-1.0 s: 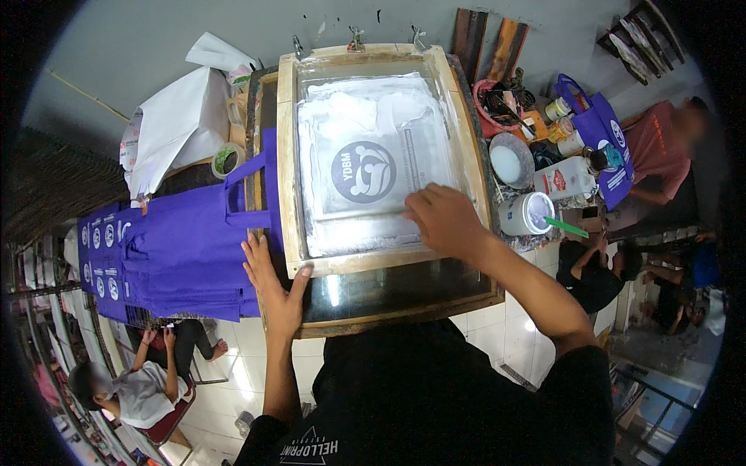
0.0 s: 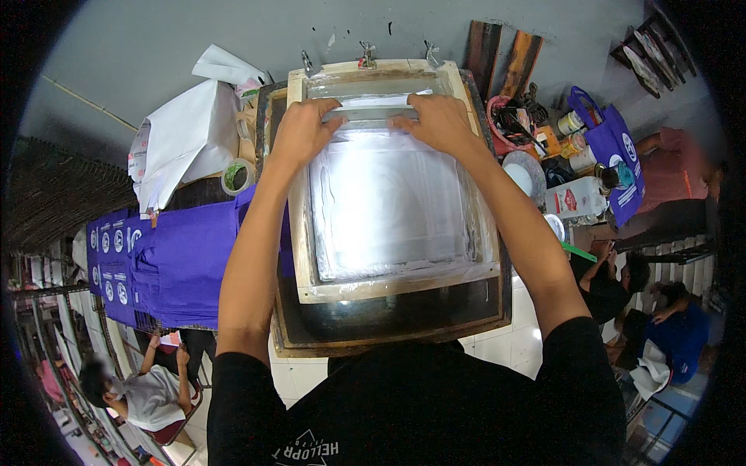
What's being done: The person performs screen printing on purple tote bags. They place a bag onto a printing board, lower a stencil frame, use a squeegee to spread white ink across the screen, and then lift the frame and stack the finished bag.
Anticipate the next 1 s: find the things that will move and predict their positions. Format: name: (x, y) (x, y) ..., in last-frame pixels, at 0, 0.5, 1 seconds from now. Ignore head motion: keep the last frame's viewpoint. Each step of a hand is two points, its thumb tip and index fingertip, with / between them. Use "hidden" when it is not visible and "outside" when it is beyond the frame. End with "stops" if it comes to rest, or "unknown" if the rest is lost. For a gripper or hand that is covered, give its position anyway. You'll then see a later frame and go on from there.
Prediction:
metal squeegee: (372, 114) (377, 150) (386, 239)
left hand: (344, 120)/(335, 102) (348, 156)/(338, 144) (354, 250)/(349, 240)
right hand: (394, 123)/(417, 112) (396, 160)/(430, 153) (408, 244)/(439, 233)

